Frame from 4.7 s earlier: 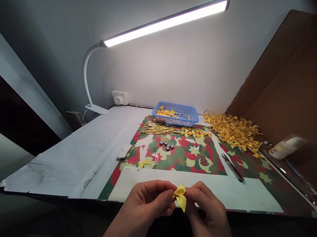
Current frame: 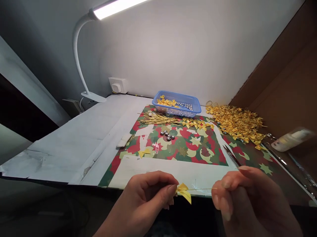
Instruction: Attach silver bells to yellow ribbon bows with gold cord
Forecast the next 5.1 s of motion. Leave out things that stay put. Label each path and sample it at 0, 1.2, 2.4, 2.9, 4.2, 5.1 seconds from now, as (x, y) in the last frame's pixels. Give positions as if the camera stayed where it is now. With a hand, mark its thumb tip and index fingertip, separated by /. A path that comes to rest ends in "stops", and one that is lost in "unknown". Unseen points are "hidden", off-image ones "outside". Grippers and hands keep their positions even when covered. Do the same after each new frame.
yellow ribbon bow: (183, 192) (173, 171) (178, 170) (178, 171) (187, 177) (201, 201)
small silver bell: (168, 138) hidden (175, 171) (177, 172) (183, 178) (192, 200)
needle with thin thread: (208, 189) (185, 167) hidden hidden (202, 163) (205, 176)
left hand: (182, 186)/(182, 190) (177, 141)/(176, 137) (178, 174)/(178, 169) (181, 174)/(181, 170) (180, 171)/(181, 164) (197, 205)/(195, 178)
right hand: (232, 181)/(249, 173) (194, 162)/(188, 168) (183, 172)/(177, 176) (182, 172)/(178, 177) (213, 153)/(212, 160) (213, 155)/(215, 160)

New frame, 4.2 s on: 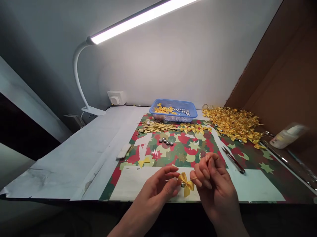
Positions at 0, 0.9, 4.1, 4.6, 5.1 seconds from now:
yellow ribbon bow: (186, 184) (199, 206) hidden hidden (184, 197)
small silver bell: (182, 184) (189, 206) hidden hidden hidden
needle with thin thread: (199, 169) (202, 181) hidden hidden hidden
left hand: (179, 178)/(180, 171) (195, 212)/(193, 183) unknown

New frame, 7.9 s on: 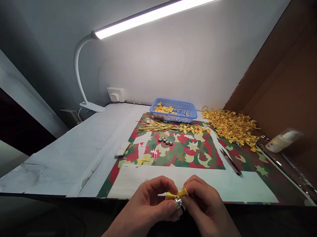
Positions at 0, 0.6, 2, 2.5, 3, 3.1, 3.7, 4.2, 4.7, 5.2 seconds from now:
yellow ribbon bow: (177, 194) (180, 198) (179, 197) (180, 202) (185, 214) (183, 213) (179, 194) (176, 183) (174, 173) (176, 178)
small silver bell: (178, 202) (177, 202) (180, 206) (177, 207) (180, 217) (177, 215) (173, 197) (171, 187) (170, 182) (170, 177)
needle with thin thread: hidden hidden (186, 185) (186, 183) (186, 181) (186, 184) (186, 176) (186, 169) (180, 166) (179, 163)
left hand: (183, 200)/(178, 198) (183, 203)/(181, 200) (177, 199)/(180, 191) (178, 211)/(182, 204) (183, 224)/(183, 216) (183, 221)/(181, 213) (175, 192)/(177, 183) (172, 179)/(176, 177) (169, 172)/(174, 174) (160, 123)/(159, 119)
right hand: (180, 194)/(185, 210) (186, 188)/(181, 192) (185, 190)/(184, 207) (190, 180)/(184, 189) (189, 171)/(182, 174) (190, 176)/(182, 177) (180, 186)/(176, 194) (194, 167)/(187, 155) (187, 161)/(183, 163) (184, 163)/(180, 166)

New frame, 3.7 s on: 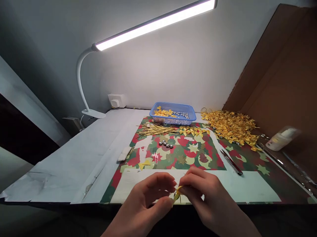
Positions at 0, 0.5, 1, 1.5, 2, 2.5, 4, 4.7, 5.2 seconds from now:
yellow ribbon bow: (177, 194) (176, 185) (174, 175) (176, 179) (176, 179) (176, 179) (172, 180) (175, 184) (173, 182)
small silver bell: (175, 199) (173, 190) (172, 185) (171, 180) (171, 180) (171, 180) hidden (174, 181) (174, 181)
gold cord piece: hidden hidden hidden hidden hidden (178, 149) (170, 195) (173, 195) (174, 195)
needle with thin thread: (187, 178) (186, 171) (181, 168) (180, 166) (180, 165) (180, 159) hidden hidden hidden
left hand: (176, 194)/(178, 185) (173, 182)/(177, 180) (170, 175)/(175, 176) (161, 127)/(159, 123) (163, 125)/(162, 121) (176, 165)/(180, 165) (175, 191)/(171, 210) (176, 192)/(175, 204) (177, 196)/(178, 211)
right hand: (181, 188)/(177, 196) (195, 169)/(187, 157) (188, 163)/(184, 166) (184, 166)/(181, 168) (183, 165)/(181, 169) (187, 160)/(178, 161) (179, 188)/(167, 179) (181, 188)/(174, 173) (176, 191)/(174, 196)

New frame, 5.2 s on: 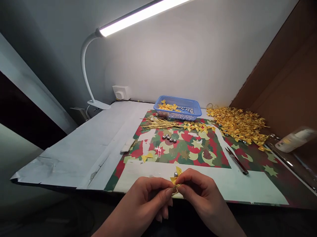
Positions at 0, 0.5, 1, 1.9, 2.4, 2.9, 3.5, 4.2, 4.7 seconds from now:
yellow ribbon bow: (176, 176) (176, 177) (181, 176) (178, 179) (180, 174) (178, 168) (178, 168) (177, 174) (181, 176)
gold cord piece: (175, 189) (172, 189) (180, 187) (168, 186) (172, 178) (175, 184) (174, 173) (176, 184) (177, 185)
left hand: (179, 190)/(180, 204) (176, 193)/(178, 195) (181, 185)/(184, 198) (172, 177)/(173, 184) (176, 174)/(176, 177) (178, 177)/(178, 182) (176, 169)/(176, 177) (179, 178)/(180, 186) (178, 178)/(181, 193)
right hand: (178, 184)/(176, 189) (178, 184)/(177, 194) (184, 186)/(183, 196) (183, 172)/(179, 178) (182, 155)/(174, 155) (182, 176)/(177, 178) (184, 164)/(178, 165) (182, 171)/(179, 179) (206, 168)/(197, 157)

